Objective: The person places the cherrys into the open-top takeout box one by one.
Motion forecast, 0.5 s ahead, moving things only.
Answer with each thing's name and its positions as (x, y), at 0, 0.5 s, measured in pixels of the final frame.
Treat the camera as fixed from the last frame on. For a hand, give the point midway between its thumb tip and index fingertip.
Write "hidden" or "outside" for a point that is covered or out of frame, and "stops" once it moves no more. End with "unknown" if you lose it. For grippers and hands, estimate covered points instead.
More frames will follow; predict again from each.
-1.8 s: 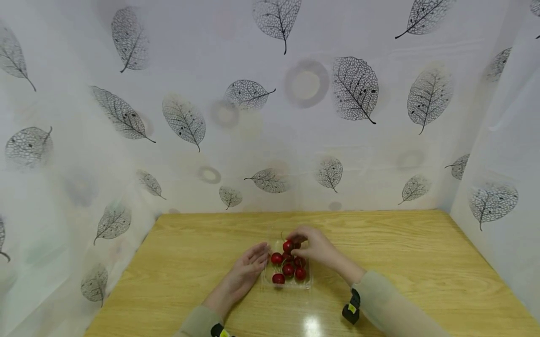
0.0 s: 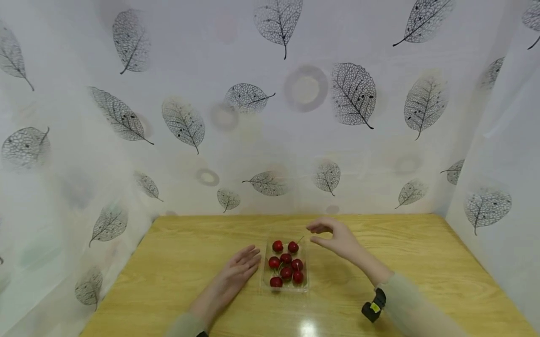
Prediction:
left hand: (251, 256) (235, 244)
right hand: (309, 233) (344, 228)

